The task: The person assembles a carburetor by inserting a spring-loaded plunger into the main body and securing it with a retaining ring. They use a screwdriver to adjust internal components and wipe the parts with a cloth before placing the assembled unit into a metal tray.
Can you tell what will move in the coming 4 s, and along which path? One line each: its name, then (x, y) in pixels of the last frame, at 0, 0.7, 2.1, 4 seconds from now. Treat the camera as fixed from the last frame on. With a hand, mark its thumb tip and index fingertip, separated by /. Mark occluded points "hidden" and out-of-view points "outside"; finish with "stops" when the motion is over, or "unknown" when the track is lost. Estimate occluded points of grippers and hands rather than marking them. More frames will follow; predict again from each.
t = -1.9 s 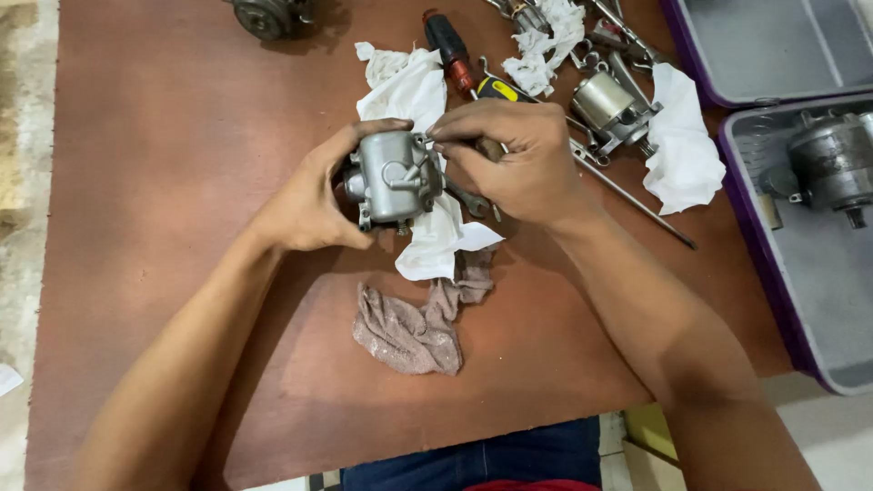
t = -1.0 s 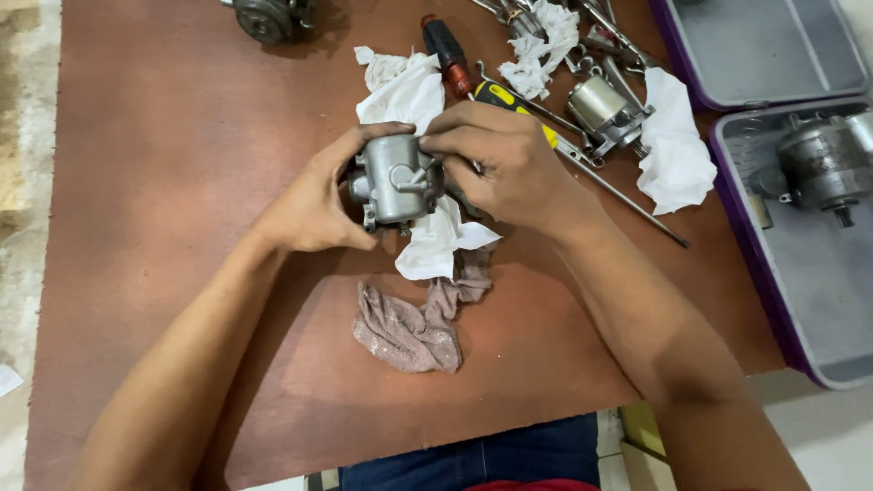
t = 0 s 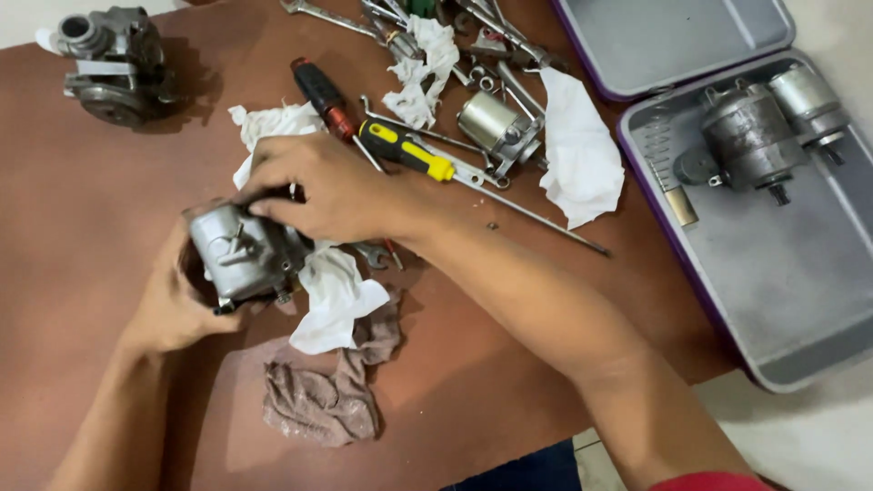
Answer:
right hand: (266, 210)/(246, 201) (270, 202)/(245, 193) (281, 191)/(270, 181) (297, 185)/(286, 182)

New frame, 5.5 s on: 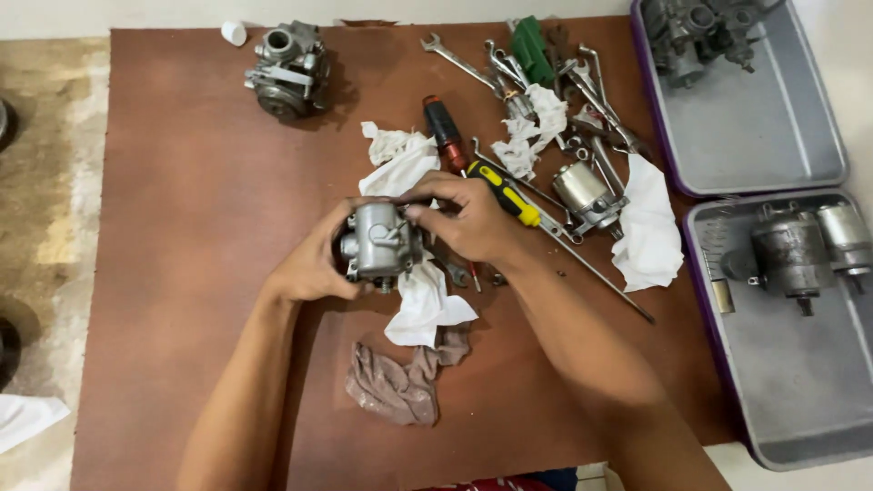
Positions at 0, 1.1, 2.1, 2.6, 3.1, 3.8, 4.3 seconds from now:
silver carburetor body: (381, 241) (369, 228) stops
red and black handled screwdriver: (453, 147) (453, 147) (482, 94) (535, 73) (501, 66) (475, 56) (455, 46)
left hand: (373, 299)/(384, 206) (356, 284)/(376, 195) (352, 286)/(372, 198) (345, 282)/(376, 192) (344, 281)/(378, 193) (357, 288)/(377, 197) (356, 288)/(378, 198)
right hand: (406, 214)/(402, 207) (445, 177)/(452, 177) (496, 207)/(496, 200) (444, 128)/(451, 110) (415, 138)/(423, 121) (371, 164)/(387, 147) (373, 165)/(370, 157)

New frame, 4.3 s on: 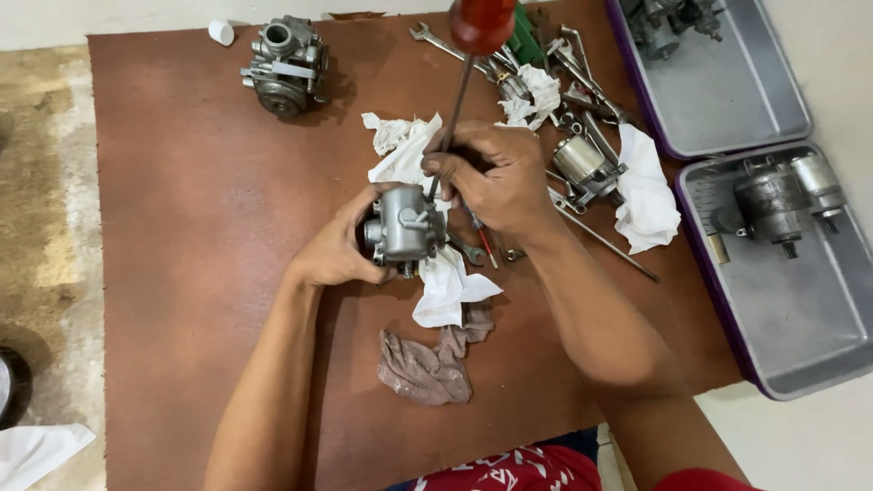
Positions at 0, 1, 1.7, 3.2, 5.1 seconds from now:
red and black handled screwdriver: (472, 48) (495, 56) (523, 70) (478, 37) hidden
right hand: (432, 157)/(429, 149) (438, 161)/(433, 143) (439, 160)/(436, 150) (431, 159)/(448, 157) unknown

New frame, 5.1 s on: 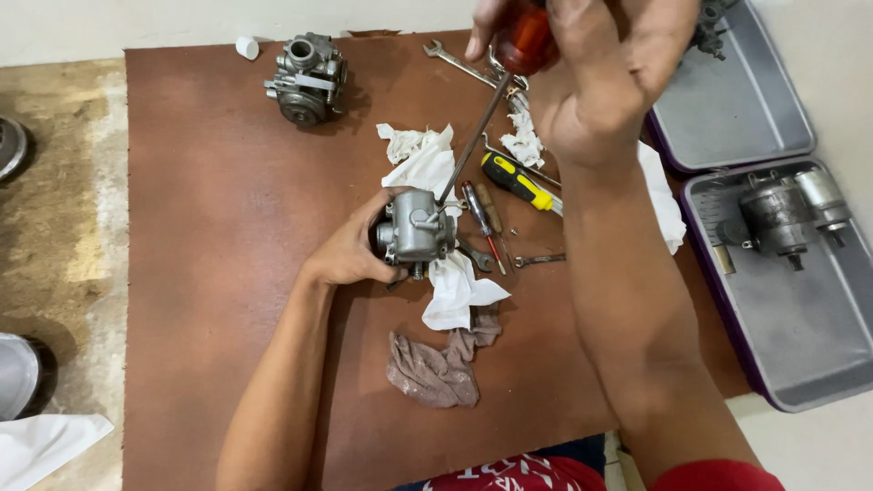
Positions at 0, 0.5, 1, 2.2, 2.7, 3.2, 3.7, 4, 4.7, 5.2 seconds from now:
silver carburetor body: (415, 228) (416, 227) (416, 226) (415, 222) (414, 219) (417, 214) (417, 206) (415, 205) (401, 195) (373, 180)
red and black handled screwdriver: hidden hidden hidden (520, 85) (578, 53) (472, 155) (452, 154) (448, 151) (480, 168) (480, 168)
left hand: (395, 276)/(419, 195) (397, 276)/(421, 196) (397, 274)/(421, 193) (393, 271)/(418, 187) (394, 267)/(418, 187) (398, 262)/(411, 178) (400, 256)/(416, 174) (400, 257)/(413, 174) (397, 222)/(390, 165) (336, 179)/(376, 155)

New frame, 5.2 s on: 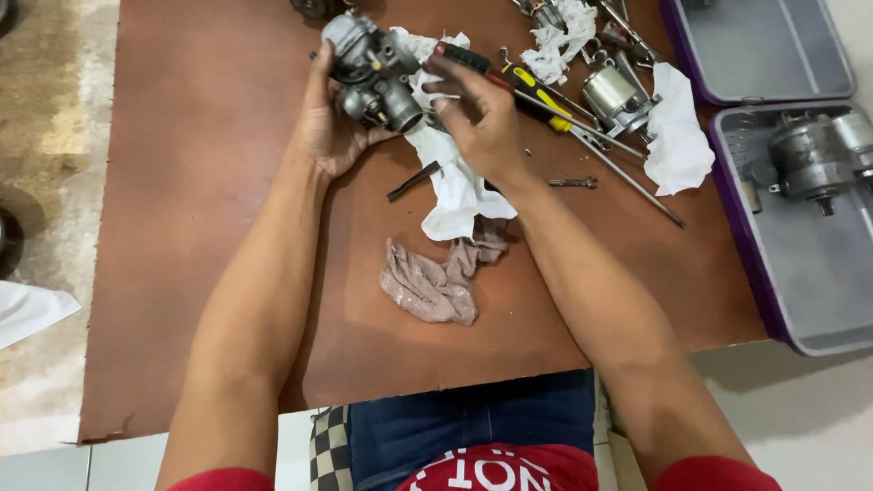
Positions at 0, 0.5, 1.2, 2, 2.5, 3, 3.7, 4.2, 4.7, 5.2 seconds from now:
silver carburetor body: (371, 71) (345, 68) (344, 65) (343, 67) (342, 70) (338, 70) (336, 64) (342, 66) (354, 58) (357, 62)
long crumpled white tissue: (452, 170) (452, 170) (446, 148) (439, 159) (441, 145) (485, 97) (445, 147) (447, 149) (447, 149) (442, 137)
left hand: (330, 49)/(377, 53) (290, 48)/(370, 50) (289, 44)/(369, 44) (290, 43)/(370, 43) (290, 46)/(368, 45) (281, 47)/(361, 42) (279, 43)/(363, 40) (292, 46)/(366, 41) (311, 40)/(371, 33) (312, 46)/(369, 37)
right hand: (438, 108)/(433, 60) (529, 78)/(521, 55) (464, 196)/(464, 191) (500, 191)/(490, 147) (487, 186)/(479, 188) (540, 102)/(537, 99) (455, 300)/(457, 224) (505, 197)/(502, 179) (676, 162)/(675, 143) (439, 198)/(431, 154)

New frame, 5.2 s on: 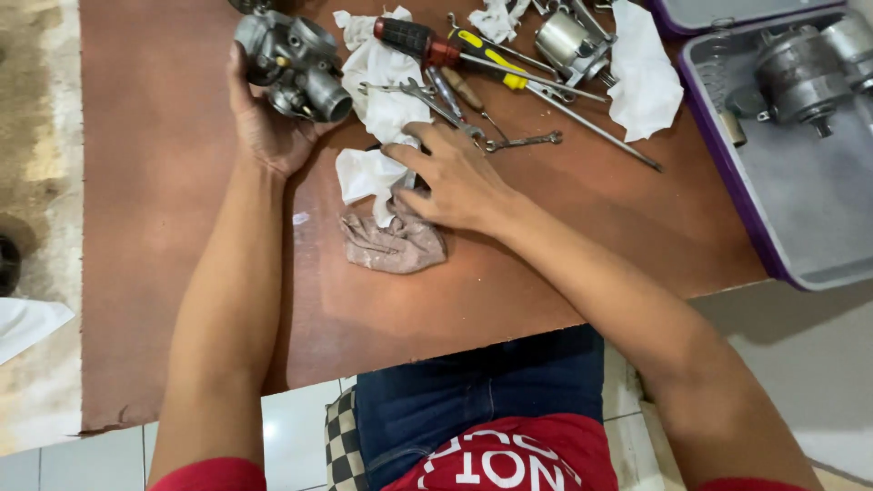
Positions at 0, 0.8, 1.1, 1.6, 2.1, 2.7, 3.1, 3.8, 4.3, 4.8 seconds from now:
silver carburetor body: (292, 65) (315, 68) (341, 46) (528, 24) (631, 43) (595, 42) (569, 36) (571, 34) (572, 28) (572, 21)
long crumpled white tissue: (383, 125) (425, 91) stops
brass plunger with spring: (728, 119) (728, 119) (728, 119) (728, 119) (728, 119) (734, 67) (789, 54) (797, 121) (809, 119) (820, 117)
left hand: (235, 54)/(307, 40) (270, 64)/(321, 48) (322, 61)/(336, 48) (510, 20)/(515, 11) (612, 31)/(626, 45) (582, 30)/(598, 33) (531, 25)/(587, 26) (536, 22)/(588, 21) (536, 16)/(589, 13) (536, 7)/(589, 3)
right hand: (400, 189)/(385, 146) (354, 126)/(367, 85) (391, 115)/(403, 64) (541, 98)/(575, 47) (643, 120)/(672, 70) (734, 75)/(762, 50) (770, 48)/(785, 36) outside/(855, 27) (861, 72)/(835, 48) outside/(835, 69)

